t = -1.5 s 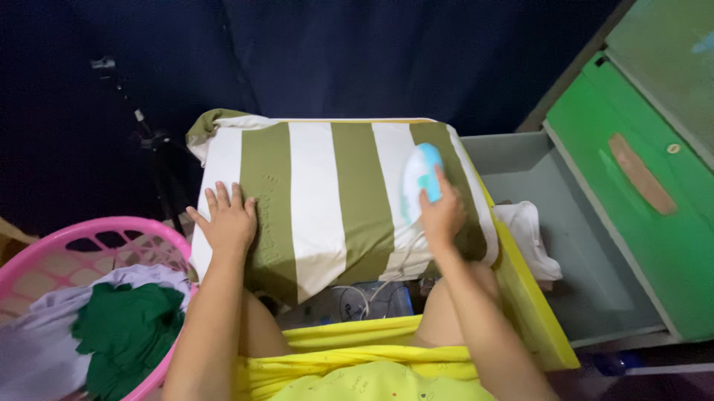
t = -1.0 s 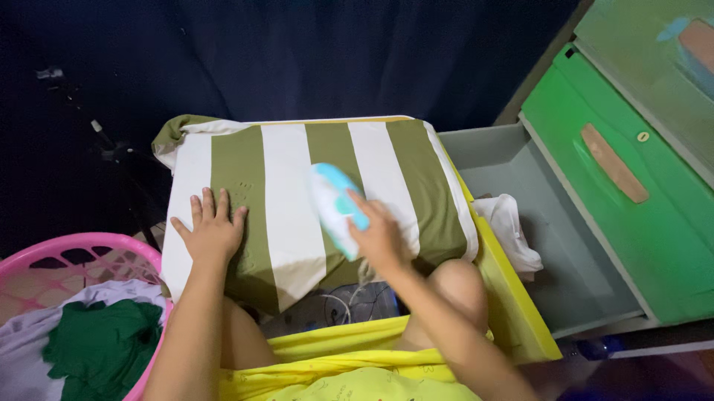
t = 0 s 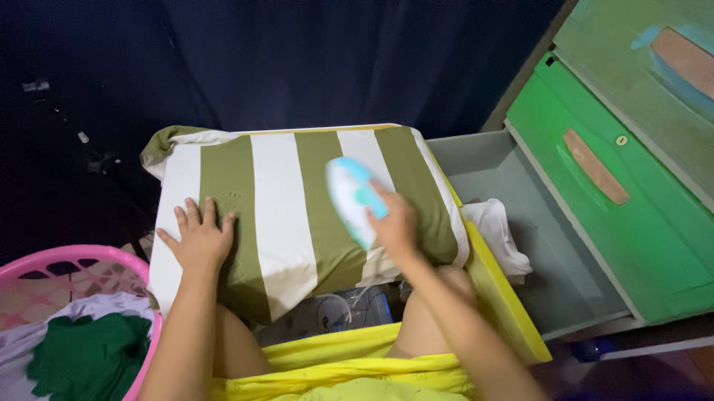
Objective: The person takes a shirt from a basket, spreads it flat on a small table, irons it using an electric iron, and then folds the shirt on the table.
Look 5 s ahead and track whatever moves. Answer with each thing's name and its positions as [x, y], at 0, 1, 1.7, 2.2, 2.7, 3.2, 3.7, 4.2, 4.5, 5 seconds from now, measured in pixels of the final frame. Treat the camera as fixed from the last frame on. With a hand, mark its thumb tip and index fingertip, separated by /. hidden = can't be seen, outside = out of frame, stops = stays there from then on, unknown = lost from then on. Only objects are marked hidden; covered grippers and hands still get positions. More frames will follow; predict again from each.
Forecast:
white and turquoise electric iron: [356, 200] [332, 196] [389, 163] [335, 195] [404, 181] [416, 161] [414, 157] [431, 181] [427, 171] [346, 195]
right hand: [368, 212]/[372, 181] [343, 205]/[346, 175] [392, 168]/[399, 142] [348, 204]/[347, 176] [413, 190]/[416, 163] [423, 167]/[428, 139] [421, 163]/[426, 136] [438, 190]/[445, 161] [434, 180]/[443, 152] [353, 202]/[359, 172]

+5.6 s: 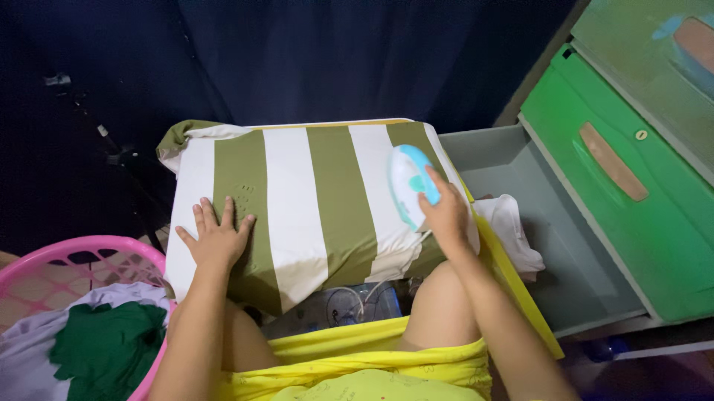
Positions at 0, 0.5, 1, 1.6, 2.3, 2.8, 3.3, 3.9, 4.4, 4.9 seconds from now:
white and turquoise electric iron: [414, 186] [437, 193] [394, 186] [325, 164] [385, 168] [333, 206] [422, 198] [364, 190] [273, 206] [271, 191]
left hand: [250, 218]/[227, 197] [251, 218]/[226, 197] [251, 218]/[225, 197] [259, 224]/[237, 201] [258, 223]/[235, 200] [262, 225]/[235, 200] [262, 225]/[236, 201] [228, 225]/[204, 203] [239, 229]/[221, 207] [245, 225]/[232, 203]
right hand: [421, 196]/[428, 165] [448, 203]/[456, 175] [395, 198]/[409, 168] [326, 171]/[329, 141] [386, 176]/[394, 148] [344, 217]/[346, 188] [435, 207]/[442, 178] [372, 200]/[386, 169] [268, 223]/[276, 177] [285, 199]/[275, 161]

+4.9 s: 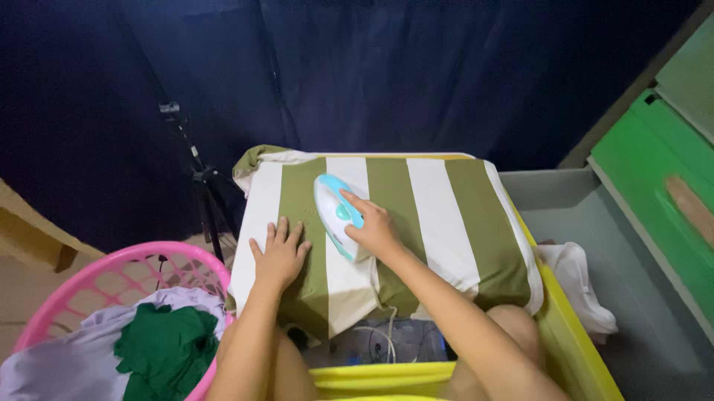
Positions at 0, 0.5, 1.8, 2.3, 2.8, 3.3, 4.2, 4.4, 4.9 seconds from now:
white and turquoise electric iron: [340, 216] [338, 206] [335, 195] [348, 195] [414, 205] [378, 239] [384, 223] [426, 205] [424, 229]
right hand: [353, 226]/[347, 188] [356, 215]/[343, 176] [348, 200]/[342, 163] [355, 202]/[355, 165] [413, 208]/[432, 175] [387, 250]/[388, 213] [395, 233]/[398, 198] [431, 213]/[442, 179] [436, 241]/[449, 207]

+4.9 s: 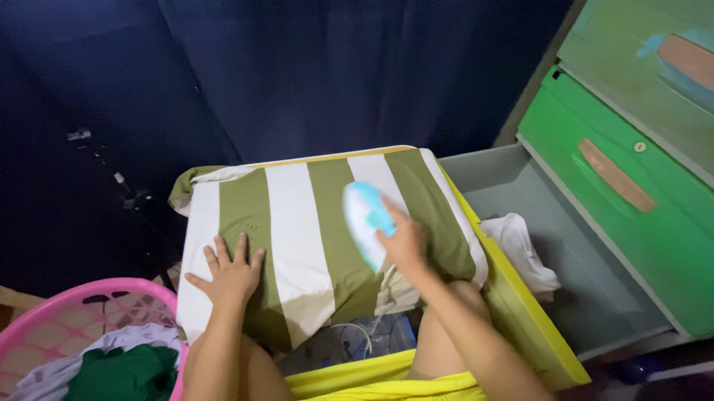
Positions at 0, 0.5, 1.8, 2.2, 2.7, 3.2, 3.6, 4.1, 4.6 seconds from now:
white and turquoise electric iron: [368, 224] [420, 215] [431, 178] [355, 203] [392, 187] [326, 233] [402, 212] [405, 202] [312, 215]
right hand: [381, 233]/[388, 199] [431, 225]/[432, 190] [433, 181]/[443, 150] [363, 207]/[365, 173] [393, 190]/[402, 160] [336, 242]/[338, 205] [408, 224]/[415, 190] [408, 211]/[420, 180] [319, 219]/[319, 188]

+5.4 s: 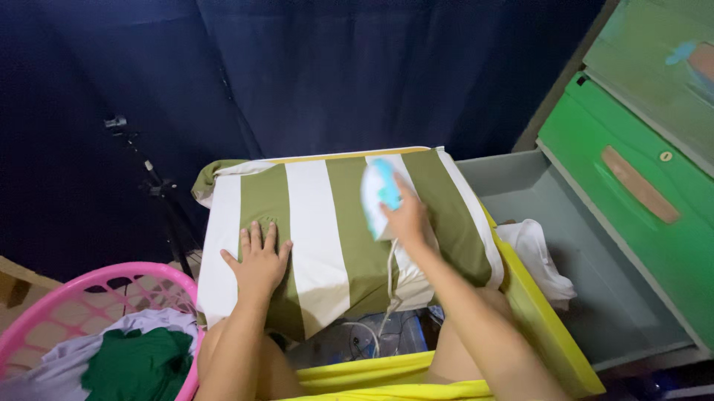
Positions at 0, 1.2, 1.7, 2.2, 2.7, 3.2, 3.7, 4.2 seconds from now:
white and turquoise electric iron: [380, 197] [399, 221] [388, 234] [459, 213] [470, 208] [472, 208] [457, 191] [448, 179]
right hand: [379, 206]/[394, 173] [403, 230]/[415, 198] [403, 244]/[402, 213] [470, 223]/[478, 194] [482, 216]/[490, 187] [485, 218]/[492, 189] [468, 198]/[474, 170] [452, 183]/[464, 156]

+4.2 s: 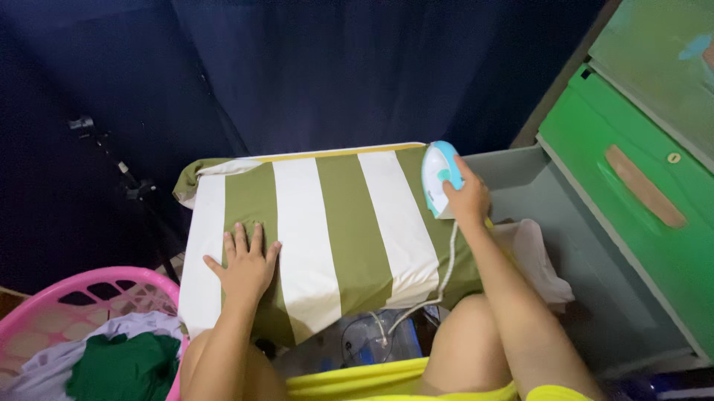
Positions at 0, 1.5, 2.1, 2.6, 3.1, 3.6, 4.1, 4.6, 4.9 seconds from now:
white and turquoise electric iron: [441, 178] [260, 244] [241, 232] [274, 207] [257, 228] [355, 193] [304, 242] [413, 201] [386, 209]
left hand: [277, 245]/[256, 224] [217, 263]/[198, 247] [217, 260]/[199, 245] [229, 256]/[196, 245] [236, 252]/[214, 236] [245, 251]/[221, 233] [251, 251]/[233, 231] stops
right hand: [445, 183]/[457, 154] [279, 248]/[268, 218] [259, 237]/[243, 206] [280, 209]/[278, 177] [267, 233]/[262, 203] [358, 198]/[365, 170] [314, 252]/[313, 225] [421, 206]/[428, 178] [389, 215]/[399, 190]

